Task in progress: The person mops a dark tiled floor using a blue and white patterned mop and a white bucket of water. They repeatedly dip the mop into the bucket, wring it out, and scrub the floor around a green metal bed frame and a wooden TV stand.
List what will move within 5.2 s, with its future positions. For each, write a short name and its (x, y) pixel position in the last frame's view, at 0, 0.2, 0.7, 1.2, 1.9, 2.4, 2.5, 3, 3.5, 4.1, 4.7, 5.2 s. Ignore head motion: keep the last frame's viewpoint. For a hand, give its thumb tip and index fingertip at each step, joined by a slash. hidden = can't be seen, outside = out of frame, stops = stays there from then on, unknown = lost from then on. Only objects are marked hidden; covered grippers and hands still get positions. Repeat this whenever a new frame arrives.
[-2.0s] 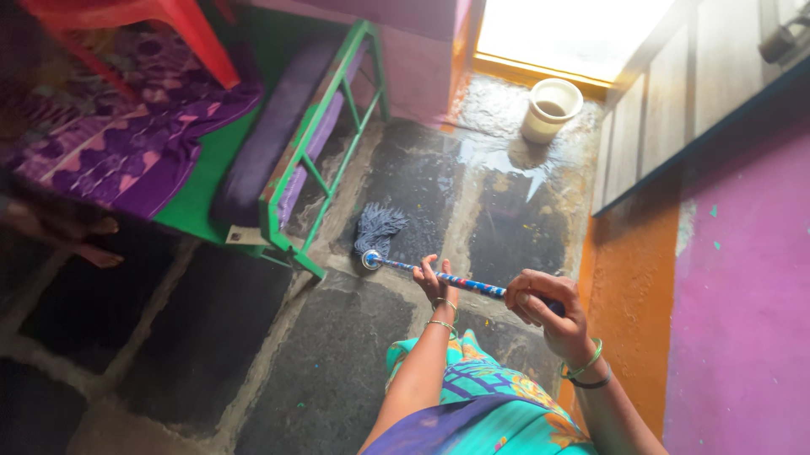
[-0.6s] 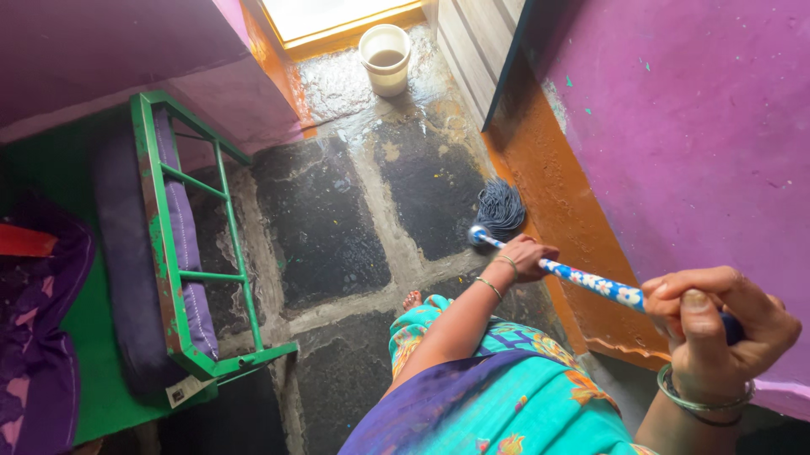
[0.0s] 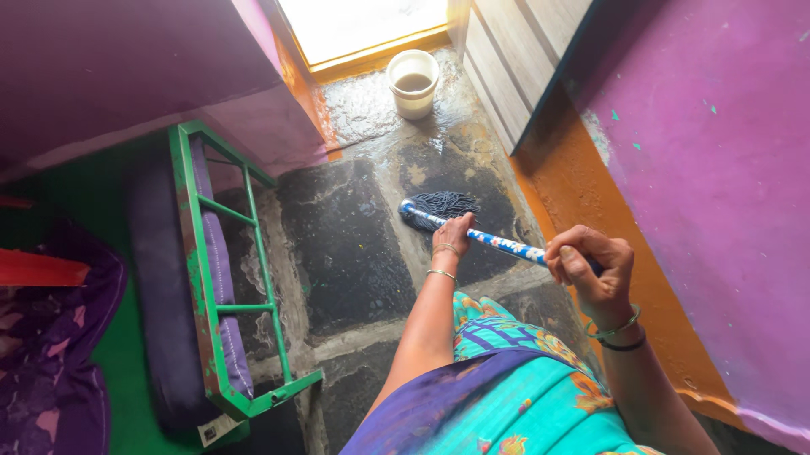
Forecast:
string mop with blue and white floral handle: (478, 236) (475, 227) (461, 199) (453, 141) (525, 122) (483, 101) (468, 80) (386, 69) (418, 69) (465, 101) (452, 131) (472, 61)
left hand: (469, 229)/(472, 224) (470, 227)/(473, 220) (461, 201)/(456, 193) (455, 153)/(440, 136) (544, 162)/(534, 156) (491, 132)/(497, 127) (472, 112)/(478, 109) (403, 91)/(393, 89) (458, 94)/(445, 97) (520, 117)/(507, 129) (458, 151)/(449, 154) (473, 77)/(472, 73)
right hand: (568, 246)/(555, 255) (562, 237)/(549, 244) (530, 199)/(538, 209) (518, 126)/(532, 138) (584, 65)/(582, 92) (650, 0)/(628, 49) outside/(609, 24) (438, 37)/(442, 41) (524, 37)/(522, 51) (631, 14)/(632, 41) (513, 79)/(523, 96) (655, 43)/(666, 65)

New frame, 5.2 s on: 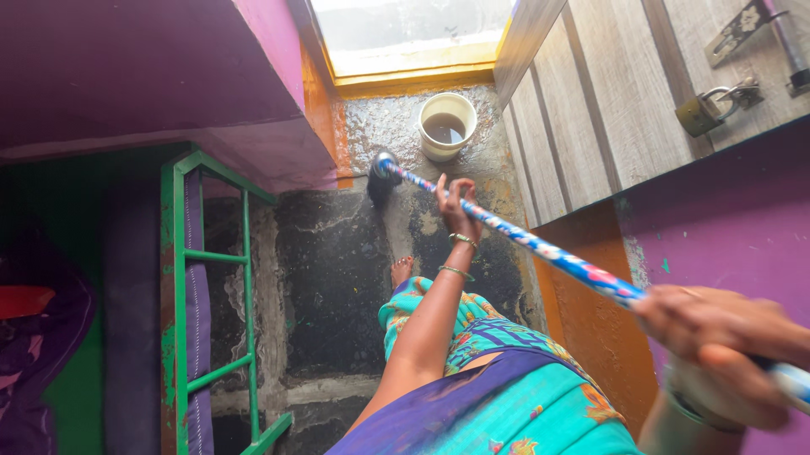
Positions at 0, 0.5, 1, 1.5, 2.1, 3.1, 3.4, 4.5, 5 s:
string mop with blue and white floral handle: (471, 210) (534, 137) (502, 181) (501, 175) (483, 157) (468, 171) (481, 166) (514, 177) (482, 206)
left hand: (472, 188)/(471, 185) (587, 149)/(589, 134) (510, 180)/(499, 168) (512, 172)/(503, 161) (503, 184)/(503, 167) (489, 201)/(492, 186) (520, 199)/(512, 192) (555, 202)/(561, 192) (542, 234)/(544, 221)
right hand: (713, 359)/(721, 367) (800, 370)/(791, 383) (703, 315)/(697, 331) (696, 304)/(697, 319) (557, 200)/(548, 211) (532, 214)/(523, 221) (588, 217)/(572, 227) (476, 187)/(479, 179) (497, 222)/(504, 224)

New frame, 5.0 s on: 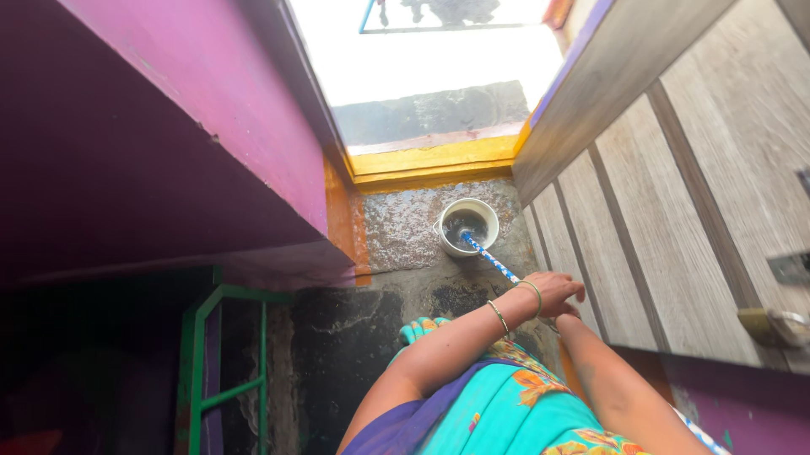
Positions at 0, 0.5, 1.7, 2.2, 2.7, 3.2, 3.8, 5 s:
string mop with blue and white floral handle: (513, 277) (506, 297) (479, 329) (495, 336) (489, 325) (514, 318) (514, 309) (520, 303)
left hand: (576, 316)/(578, 301) (538, 336)/(540, 310) (509, 352)/(493, 355) (530, 373)/(528, 384) (498, 369)/(498, 372) (457, 263)/(457, 276) (447, 214)/(481, 213) (490, 249)/(514, 255)
right hand: (527, 294)/(534, 295) (517, 342)/(528, 346) (496, 398)/(504, 415) (492, 315)/(503, 324) (471, 321)/(477, 323) (534, 371)/(526, 352) (545, 422)/(550, 398) (515, 294)/(494, 289)

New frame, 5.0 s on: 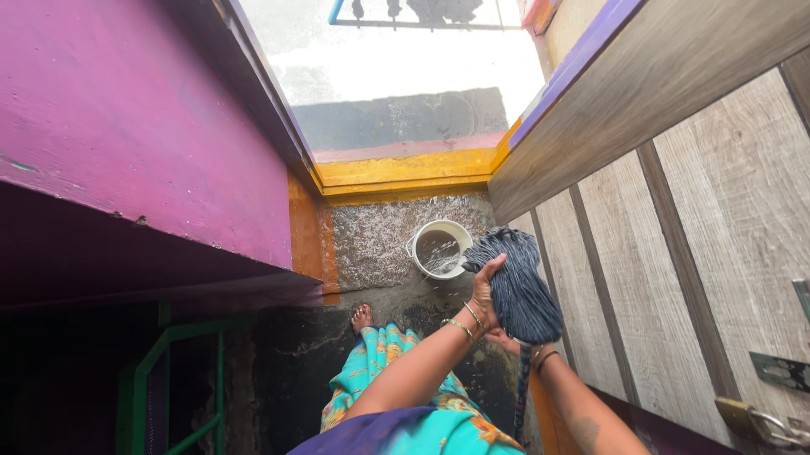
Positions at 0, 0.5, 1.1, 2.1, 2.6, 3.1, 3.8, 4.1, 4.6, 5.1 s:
string mop with blue and white floral handle: (525, 310) (501, 341) (520, 320) (513, 316) (521, 321) (520, 323) (526, 319) (520, 326) (531, 320) (521, 312)
left hand: (500, 257)/(521, 263) (477, 289)/(516, 300) (535, 291)/(498, 292) (511, 288)/(531, 299) (523, 293)/(540, 309) (531, 288)/(524, 287) (530, 280)/(536, 292) (529, 291)/(546, 316) (539, 301)/(535, 280) (522, 265)/(503, 263)
right hand: (518, 301)/(496, 295) (513, 258)/(484, 243) (488, 250)/(493, 233) (516, 253)/(502, 229) (519, 229)/(513, 204) (491, 253)/(496, 245) (490, 253)/(493, 240) (532, 224)/(513, 201) (532, 235)/(534, 231) (485, 238)/(488, 234)

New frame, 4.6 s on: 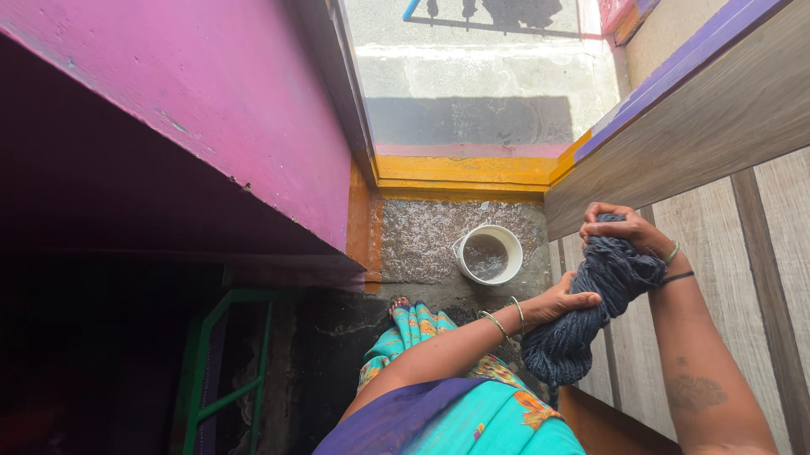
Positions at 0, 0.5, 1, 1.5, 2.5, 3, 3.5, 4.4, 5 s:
string mop with blue and white floral handle: (582, 316) (563, 308) (557, 310) (555, 321) (587, 294) (553, 279) (516, 288) (440, 314) (426, 355)
left hand: (594, 297)/(581, 276) (576, 260)/(548, 257) (565, 259)/(531, 256) (560, 263)/(530, 254) (585, 248)/(544, 216) (544, 226)/(521, 189) (501, 232)/(496, 202) (439, 319)/(451, 298) (460, 356)/(451, 332)
right hand: (593, 229)/(593, 225) (526, 230)/(527, 226) (522, 218)/(529, 216) (522, 219)/(525, 218) (590, 306)/(561, 313) (558, 318)/(537, 335) (494, 348)/(504, 356) (430, 350)/(441, 330) outside/(398, 435)

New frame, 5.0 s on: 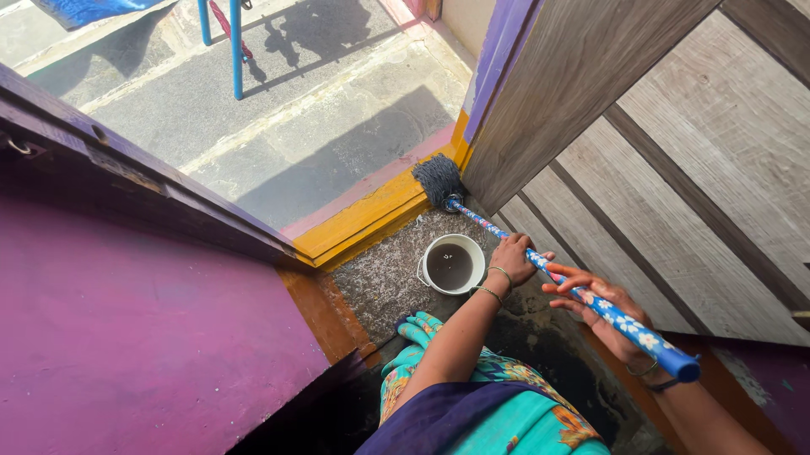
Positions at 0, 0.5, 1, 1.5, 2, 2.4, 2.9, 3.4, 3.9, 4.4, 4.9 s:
string mop with blue and white floral handle: (532, 257) (537, 299) (505, 277) (489, 250) (551, 215) (569, 224) (604, 228) (536, 159) (562, 151) (601, 187) (652, 222)
left hand: (552, 258)/(531, 251) (545, 281)/(532, 290) (507, 256)/(499, 266) (484, 238)/(478, 246) (539, 220)/(535, 220) (553, 229)/(546, 232) (581, 236)/(573, 230) (513, 171)/(514, 153) (553, 175)/(560, 162) (607, 219)/(600, 207) (624, 248)/(621, 243)
right hand: (608, 286)/(561, 297) (617, 369)/(623, 392) (593, 351)/(595, 363) (618, 270)/(621, 291) (720, 186)/(728, 218) (715, 175)/(727, 199) (734, 162)/(738, 175) (624, 128)/(623, 129) (623, 127)/(628, 137) (703, 158)/(697, 171) outside

